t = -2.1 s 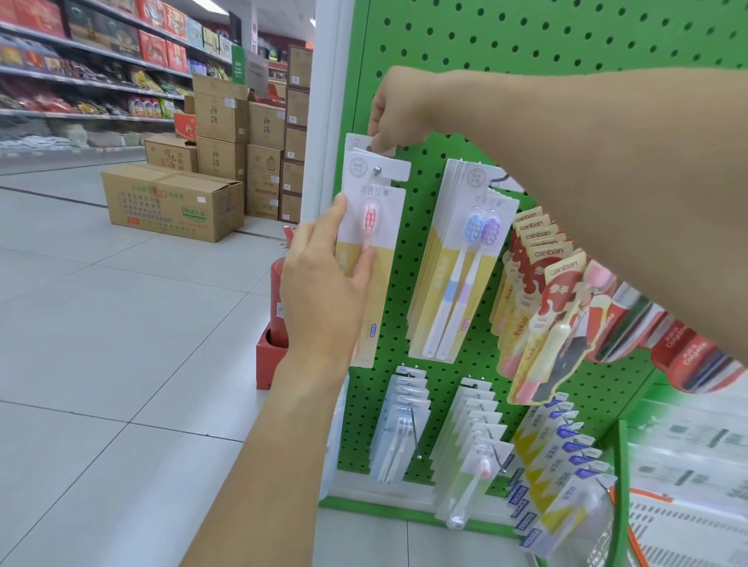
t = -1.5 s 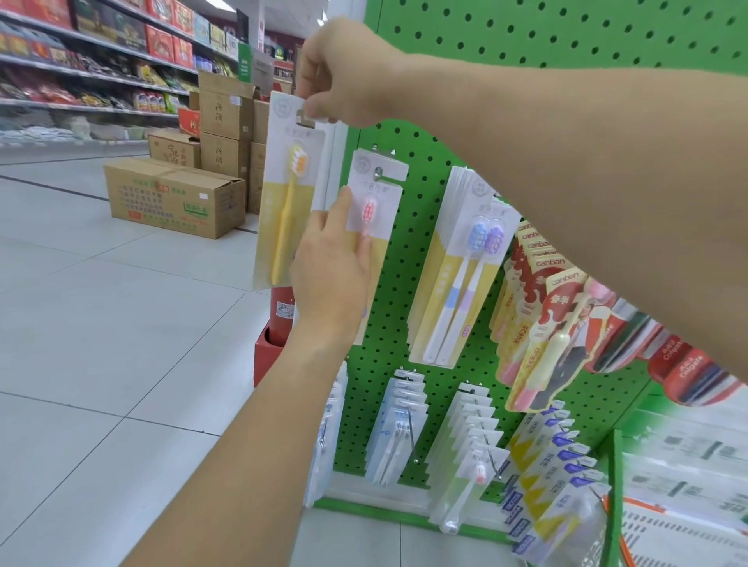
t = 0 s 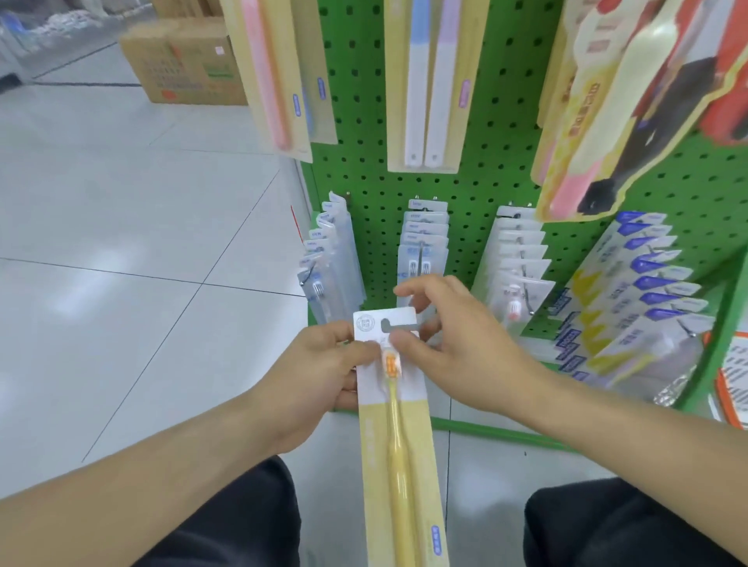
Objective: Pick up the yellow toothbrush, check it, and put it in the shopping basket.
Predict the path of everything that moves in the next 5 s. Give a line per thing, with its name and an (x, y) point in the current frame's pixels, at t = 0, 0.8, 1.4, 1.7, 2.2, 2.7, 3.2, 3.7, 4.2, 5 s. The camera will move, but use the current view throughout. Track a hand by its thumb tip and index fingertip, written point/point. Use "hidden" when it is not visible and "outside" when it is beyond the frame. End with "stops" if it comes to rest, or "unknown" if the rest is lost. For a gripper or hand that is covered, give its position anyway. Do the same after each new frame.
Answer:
yellow toothbrush pack: (399, 450) (411, 440) (423, 438) (397, 417) (385, 358) (387, 359) (385, 339) (382, 337) (394, 310) (344, 300)
left hand: (376, 348)/(397, 343) (355, 330)/(376, 332) (401, 353)/(418, 373) (370, 343)/(399, 350) (353, 305)/(378, 302) (370, 363)/(386, 351) (369, 361)/(379, 332) (369, 351)/(377, 323) (384, 359)/(382, 325) (365, 325)/(337, 298)
right hand: (390, 332)/(388, 303) (408, 367)/(384, 339) (397, 327)/(408, 344) (377, 357)/(376, 324) (388, 336)/(390, 311) (395, 359)/(387, 342) (393, 367)/(390, 328) (389, 343)/(386, 324) (395, 322)/(390, 342) (401, 390)/(404, 406)

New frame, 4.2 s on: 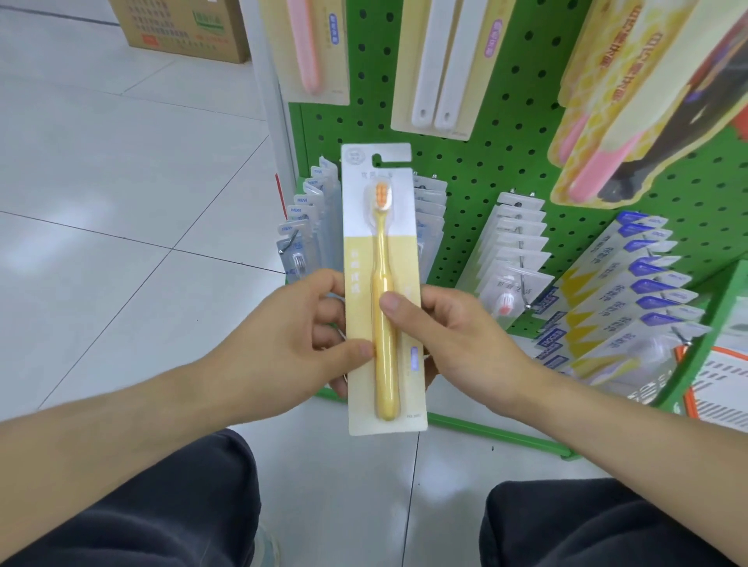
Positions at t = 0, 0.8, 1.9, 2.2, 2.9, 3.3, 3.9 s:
yellow toothbrush pack: (383, 290) (328, 275) (355, 314) (379, 337) (382, 382) (378, 388) (365, 396)
left hand: (366, 344)/(368, 306) (349, 304)/(320, 272) (349, 349)/(356, 294) (370, 373)/(384, 315) (375, 352)/(404, 322) (375, 327)/(386, 307) (367, 348)/(373, 302)
right hand: (384, 302)/(376, 325) (382, 379)/(384, 396) (383, 424)/(364, 373) (375, 387)/(361, 348) (385, 351)/(374, 326) (384, 337)/(361, 340) (372, 351)/(344, 353)

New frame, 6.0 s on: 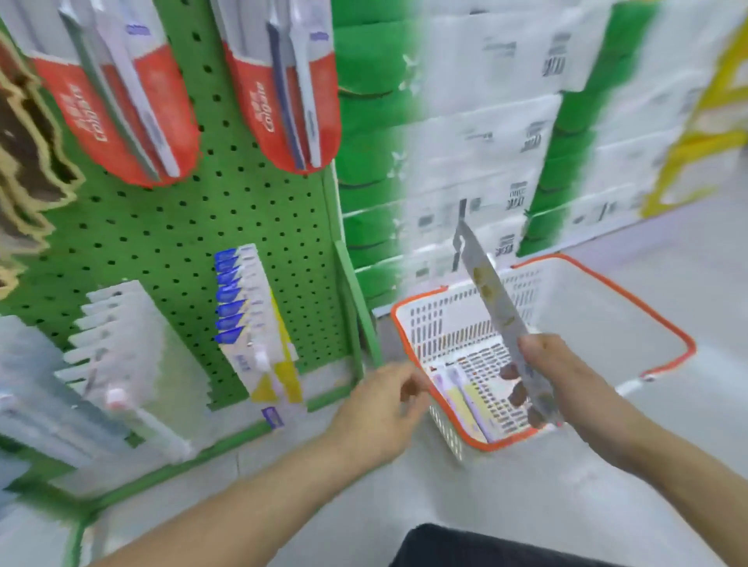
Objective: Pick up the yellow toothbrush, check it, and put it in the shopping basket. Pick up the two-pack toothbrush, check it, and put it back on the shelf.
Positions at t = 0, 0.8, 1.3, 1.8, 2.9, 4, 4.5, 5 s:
yellow toothbrush pack: (505, 316) (499, 391) (490, 384) stops
two-pack of blue and purple toothbrushes: outside outside outside outside outside outside (110, 551) outside
left hand: (424, 393)/(427, 389) (498, 450)/(482, 440) (496, 447)/(479, 435) (324, 446)/(318, 474) outside outside (66, 505)/(107, 471) outside/(45, 493)
right hand: (545, 353)/(539, 370) (502, 404)/(514, 383) (513, 439)/(517, 437) (408, 430)/(414, 430) outside outside (86, 425)/(122, 425) outside/(63, 469)

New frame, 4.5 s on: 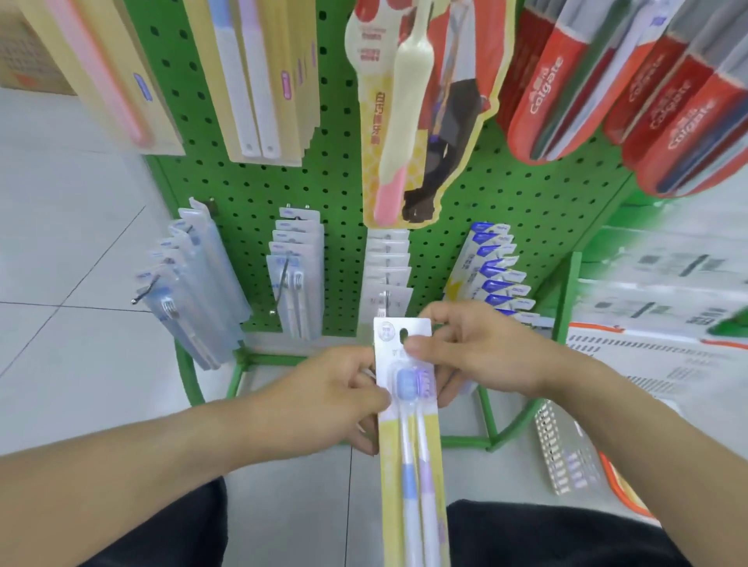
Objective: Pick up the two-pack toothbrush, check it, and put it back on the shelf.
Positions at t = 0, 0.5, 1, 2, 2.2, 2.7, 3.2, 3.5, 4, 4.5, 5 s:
two-pack of blue and purple toothbrushes: (411, 450) (369, 492) (365, 482) (322, 498) (286, 473) (307, 455) (316, 412) (320, 414) (317, 395) (305, 384) (297, 359)
left hand: (384, 398)/(409, 386) (346, 382)/(374, 382) (355, 366)/(383, 368) (351, 451)/(361, 426) (344, 371)/(334, 392) (329, 406)/(344, 366) (313, 359)/(320, 338) (315, 379)/(326, 381) (317, 387)/(330, 375) (311, 396)/(321, 371) (311, 402)/(321, 379)
right hand: (404, 343)/(414, 352) (348, 342)/(378, 367) (359, 370)/(354, 336) (346, 462)/(341, 408) (348, 410)/(352, 364) (325, 410)/(351, 364) (324, 401)/(322, 382) (314, 401)/(326, 389) (317, 419)/(323, 398) (322, 444)/(318, 420) (330, 456)/(322, 422)

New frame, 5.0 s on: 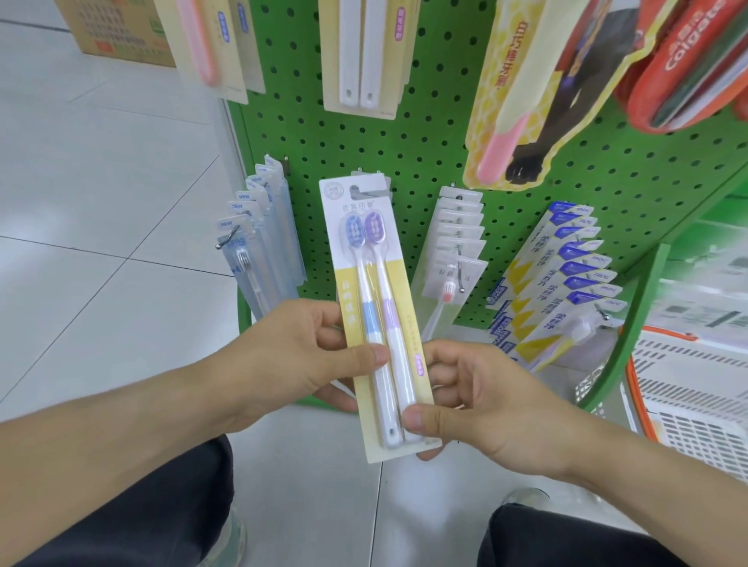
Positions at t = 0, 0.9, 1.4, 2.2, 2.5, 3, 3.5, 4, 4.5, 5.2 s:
two-pack of blue and purple toothbrushes: (379, 316) (357, 295) (348, 304) (371, 378) (380, 428) (382, 431) (371, 421) (366, 452) (359, 470) (356, 422)
left hand: (387, 360)/(394, 340) (387, 380)/(369, 351) (373, 385)/(374, 351) (367, 406)/(381, 386) (371, 458)/(386, 430) (373, 433)/(396, 401) (374, 373)/(385, 356) (386, 396)/(393, 376) (391, 383)/(377, 403) (385, 372)/(381, 343)
right hand: (401, 416)/(393, 382) (381, 435)/(369, 369) (377, 433)/(371, 378) (387, 487)/(390, 406) (375, 442)/(371, 393) (381, 398)/(371, 395) (384, 386)/(388, 385) (382, 410)/(399, 337) (399, 333)/(394, 355) (404, 319)/(428, 337)

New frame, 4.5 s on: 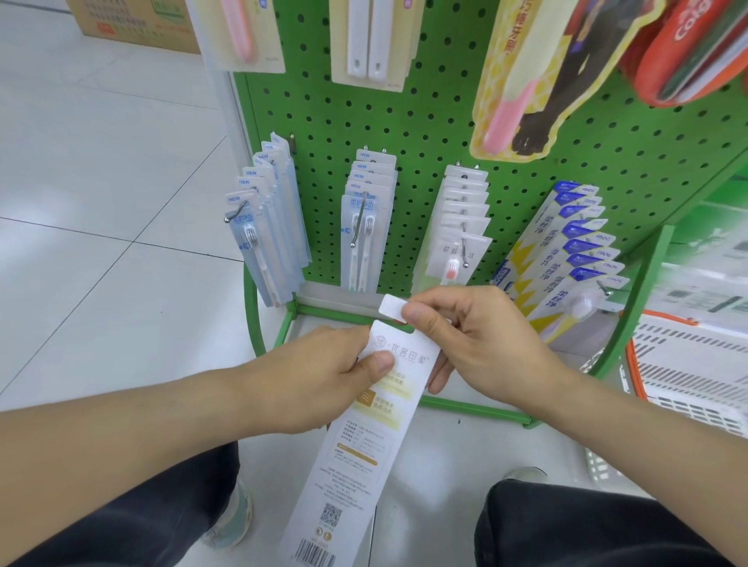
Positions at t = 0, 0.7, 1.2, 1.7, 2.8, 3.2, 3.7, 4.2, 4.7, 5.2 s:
two-pack of blue and purple toothbrushes: (365, 433) (363, 386) (402, 295) outside outside outside outside outside outside outside
left hand: (396, 352)/(382, 372) (391, 339)/(387, 314) (367, 324)/(403, 234) outside outside outside outside outside unknown
right hand: (404, 304)/(399, 326) (410, 289)/(433, 307) (419, 239)/(433, 291) unknown

